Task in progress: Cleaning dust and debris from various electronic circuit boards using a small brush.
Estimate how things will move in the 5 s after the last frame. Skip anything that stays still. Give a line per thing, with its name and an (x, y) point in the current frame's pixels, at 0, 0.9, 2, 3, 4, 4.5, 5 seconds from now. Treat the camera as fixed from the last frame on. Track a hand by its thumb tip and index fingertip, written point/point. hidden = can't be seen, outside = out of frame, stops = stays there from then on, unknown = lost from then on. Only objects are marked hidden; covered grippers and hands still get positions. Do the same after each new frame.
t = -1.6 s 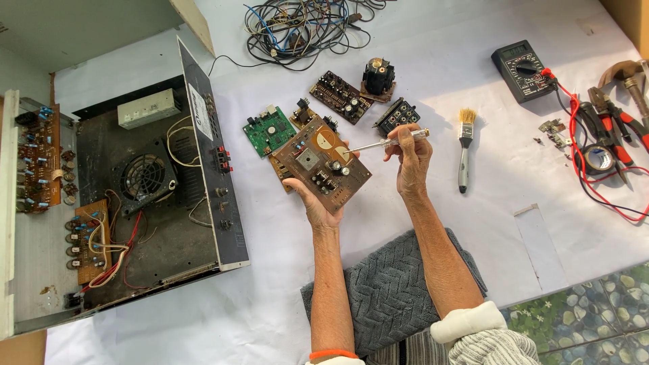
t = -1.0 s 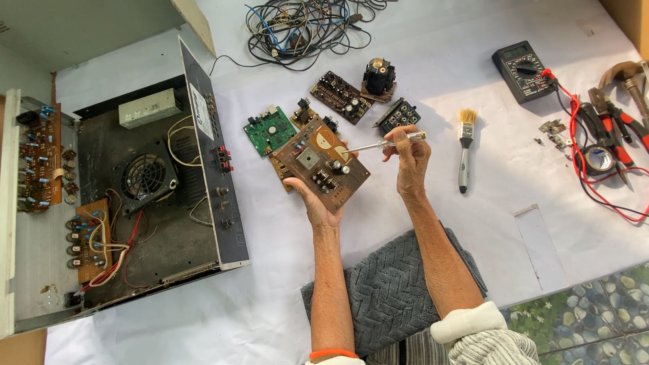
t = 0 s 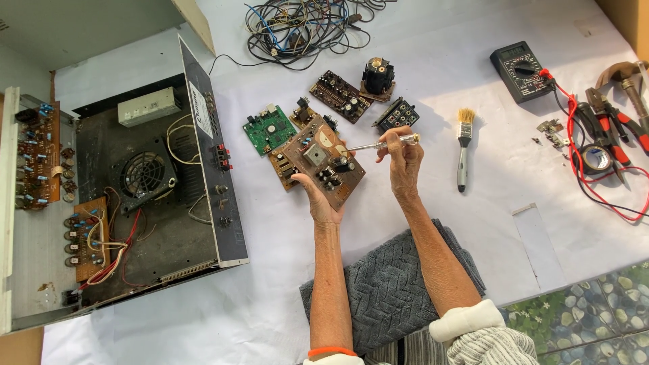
clear-handled tester screwdriver: (383, 144) (385, 141) (382, 143) (376, 132) (382, 147) (362, 166) (371, 152)
left hand: (292, 170)/(314, 150) (284, 175)/(314, 140) (290, 173)/(325, 139) (288, 176)/(312, 142) stops
right hand: (391, 132)/(382, 141) (403, 126)/(390, 135) (407, 124)/(388, 134) (385, 132)/(378, 128) (380, 142)/(377, 145) (347, 163)/(354, 163) (370, 145)/(368, 149)

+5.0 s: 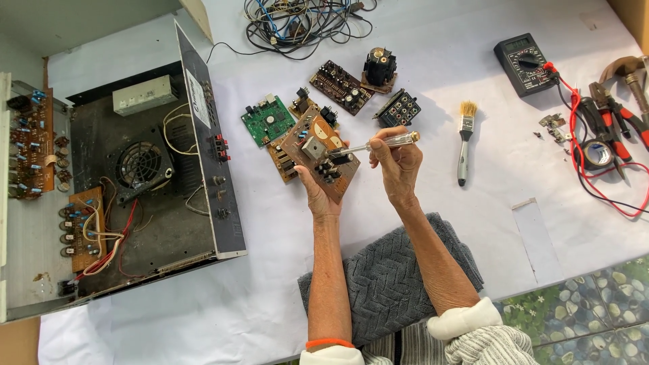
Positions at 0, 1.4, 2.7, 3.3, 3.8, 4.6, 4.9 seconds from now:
large brown circuit board with two pale semicircles: (321, 155) (326, 154) (334, 151) (343, 152) (333, 154) stops
clear-handled tester screwdriver: (375, 145) (350, 157) (365, 144) (404, 127) (381, 142) (358, 157) (363, 150)
left hand: (292, 168)/(314, 137) (310, 167)/(322, 147) (337, 175)/(331, 134) (330, 170)/(330, 136) (311, 165)/(324, 138) (319, 163)/(313, 144) (330, 158)/(326, 131)
right hand: (374, 138)/(372, 142) (350, 160)/(343, 153) (353, 149)/(357, 154) (385, 128)/(385, 134) (360, 146)/(365, 146) (352, 154)/(350, 151) (352, 148)/(357, 149)

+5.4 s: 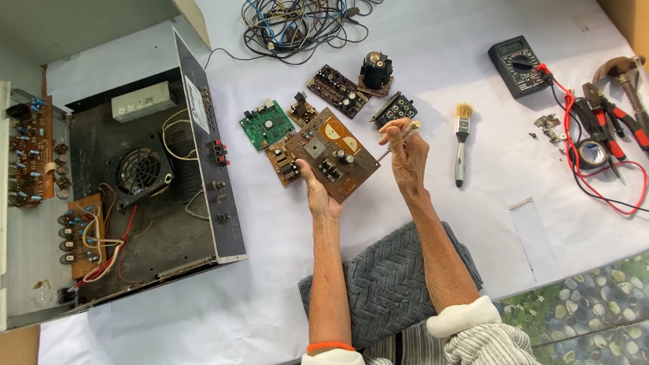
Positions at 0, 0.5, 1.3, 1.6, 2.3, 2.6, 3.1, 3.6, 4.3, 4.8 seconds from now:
clear-handled tester screwdriver: (399, 142) (398, 142) (390, 143) (387, 144) (378, 144) (392, 136) (391, 129) (385, 134) (374, 144) (373, 143)
right hand: (390, 127)/(382, 133) (401, 129)/(388, 141) (386, 133)/(380, 146) (379, 134)/(376, 147) (361, 146)/(366, 140) (376, 134)/(382, 131) (382, 127)/(391, 122) (377, 131)/(383, 128) (363, 146)/(366, 143) (362, 146)/(365, 144)

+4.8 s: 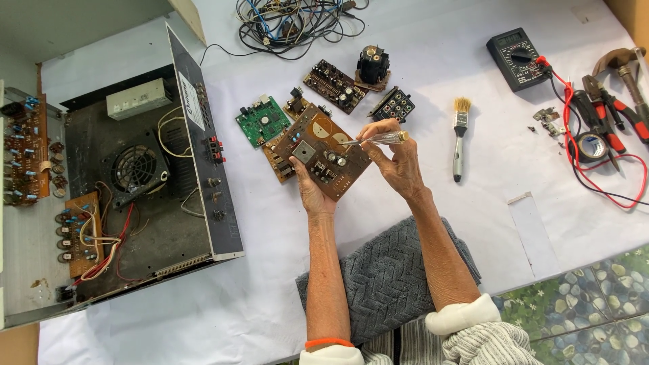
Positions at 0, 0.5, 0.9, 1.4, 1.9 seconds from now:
large brown circuit board with two pale semicircles: (321, 152) (321, 152) (326, 153) (341, 154) (341, 155)
clear-handled tester screwdriver: (372, 140) (372, 142) (371, 142) (389, 134) (385, 135)
left hand: (289, 156)/(306, 146) (290, 156)/(307, 146) (300, 154)/(306, 147) (315, 156)/(319, 150) (315, 156)/(318, 149)
right hand: (361, 143)/(364, 141) (357, 145)/(358, 142) (360, 143)/(361, 141) (374, 130)/(380, 131) (369, 134)/(374, 134)

